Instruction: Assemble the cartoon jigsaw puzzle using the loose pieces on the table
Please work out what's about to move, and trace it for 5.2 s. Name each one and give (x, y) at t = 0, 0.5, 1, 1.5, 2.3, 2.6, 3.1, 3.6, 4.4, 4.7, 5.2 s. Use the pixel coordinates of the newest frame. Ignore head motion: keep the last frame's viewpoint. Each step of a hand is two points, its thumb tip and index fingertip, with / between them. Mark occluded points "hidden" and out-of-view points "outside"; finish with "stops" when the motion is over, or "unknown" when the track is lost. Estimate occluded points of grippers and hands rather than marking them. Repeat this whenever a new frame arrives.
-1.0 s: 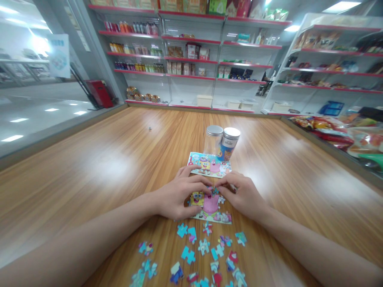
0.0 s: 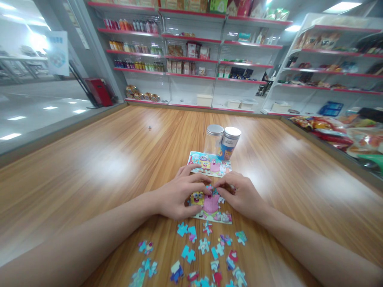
small teal puzzle piece: (215, 191) (217, 190) (213, 200) (210, 204) (203, 189) (200, 182) (200, 184) (200, 185) (200, 189) (200, 189) (201, 184)
left hand: (199, 209)/(211, 197) (200, 209)/(211, 197) (200, 209)/(209, 198) (201, 209)/(206, 203) (200, 185)/(199, 189) (197, 179)/(195, 183) (197, 179)/(196, 183) (197, 178)/(196, 182) (198, 183)/(196, 186) (198, 184)/(197, 186) (199, 178)/(197, 181)
right hand: (219, 188)/(216, 189) (220, 188)/(217, 189) (217, 198)/(213, 201) (218, 203)/(210, 209) (214, 199)/(209, 192) (214, 199)/(209, 197) (216, 201)/(210, 200) stops

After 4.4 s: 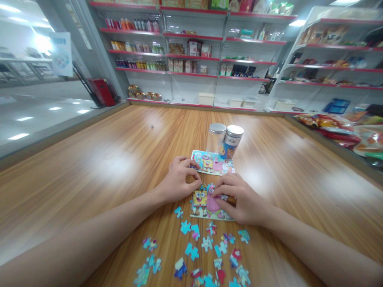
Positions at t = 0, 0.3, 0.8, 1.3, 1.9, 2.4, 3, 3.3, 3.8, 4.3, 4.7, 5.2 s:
left hand: (200, 181)/(199, 185) (200, 182)/(199, 185) (201, 177)/(199, 180) (201, 178)/(200, 181) (201, 181)/(199, 184) (196, 182)/(197, 186) (193, 175)/(195, 179) (194, 175)/(195, 179) (193, 175)/(195, 179) (195, 176)/(196, 180) (199, 177)/(199, 180) (201, 179)/(200, 181)

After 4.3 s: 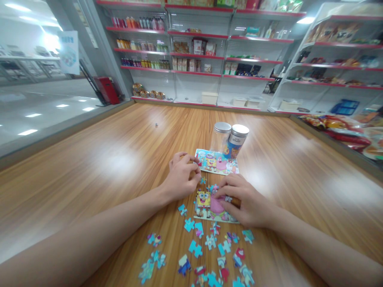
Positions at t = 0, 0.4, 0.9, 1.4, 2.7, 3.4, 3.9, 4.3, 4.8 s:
left hand: (199, 174)/(199, 178) (203, 176)/(202, 179) (205, 178)/(204, 180) (205, 177)/(204, 179) (205, 178)/(204, 181) (204, 178)/(203, 181) (205, 177)/(204, 180) (206, 178)/(204, 180) (205, 206)/(205, 210)

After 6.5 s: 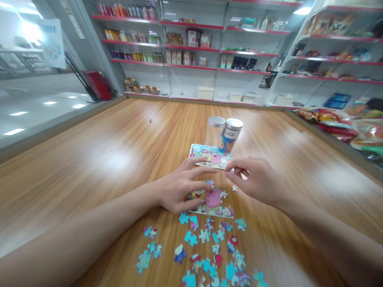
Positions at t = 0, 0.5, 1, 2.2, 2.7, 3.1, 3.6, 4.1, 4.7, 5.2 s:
turquoise and green puzzle piece: (241, 225) (251, 233) (259, 255) (256, 262) hidden hidden hidden hidden hidden hidden
left hand: (201, 202)/(213, 193) (202, 203)/(213, 197) (202, 202)/(213, 197) (200, 200)/(212, 197) (201, 201)/(212, 196) (199, 192)/(217, 186) (189, 168)/(198, 177) (188, 174)/(196, 186) (189, 179)/(202, 185) (198, 194)/(211, 189)
right hand: (229, 174)/(227, 176) (250, 230)/(259, 216) (257, 250)/(257, 223) outside/(249, 225) (256, 259)/(250, 271) (258, 265)/(249, 276) (259, 252)/(247, 264) (267, 252)/(256, 263) (231, 221)/(236, 223) (232, 220)/(238, 230)

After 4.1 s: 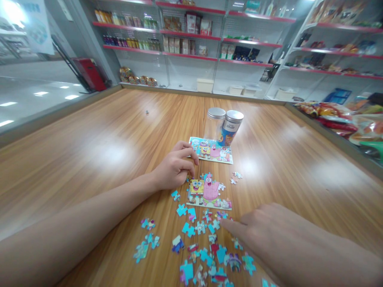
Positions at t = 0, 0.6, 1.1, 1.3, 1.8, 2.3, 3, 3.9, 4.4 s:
left hand: (186, 167)/(194, 179) (187, 171)/(200, 178) (196, 187)/(209, 182) (197, 188)/(209, 182) (198, 186)/(209, 181) (197, 187)/(210, 178) (198, 191)/(212, 177) (199, 189)/(213, 172) (184, 165)/(201, 161)
right hand: (263, 242)/(252, 252) (229, 213)/(233, 215) (229, 212)/(235, 221) (229, 215)/(228, 217) (229, 218)/(232, 217) (233, 222)/(230, 221) (225, 207)/(228, 212) (230, 216)/(230, 215) (234, 215)/(234, 216)

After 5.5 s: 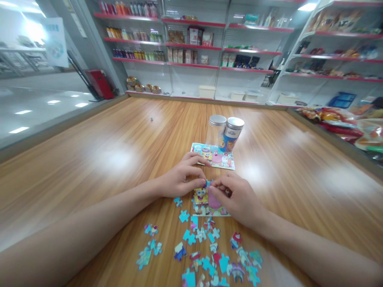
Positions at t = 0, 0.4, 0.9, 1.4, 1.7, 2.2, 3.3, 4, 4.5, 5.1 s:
left hand: (205, 182)/(204, 187) (203, 177)/(200, 182) (203, 180)/(201, 185) (204, 180)/(203, 184) (204, 181)/(202, 184) (204, 181)/(200, 183) (205, 187)/(206, 181) (203, 185)/(207, 181) (196, 182)/(205, 186) (196, 185)/(206, 190)
right hand: (212, 188)/(213, 192) (220, 192)/(221, 200) (222, 194)/(226, 202) (222, 195)/(226, 203) (222, 193)/(226, 202) (222, 194)/(225, 202) (221, 195)/(224, 203) (222, 194)/(224, 203) (219, 194)/(217, 197) (218, 196)/(214, 197)

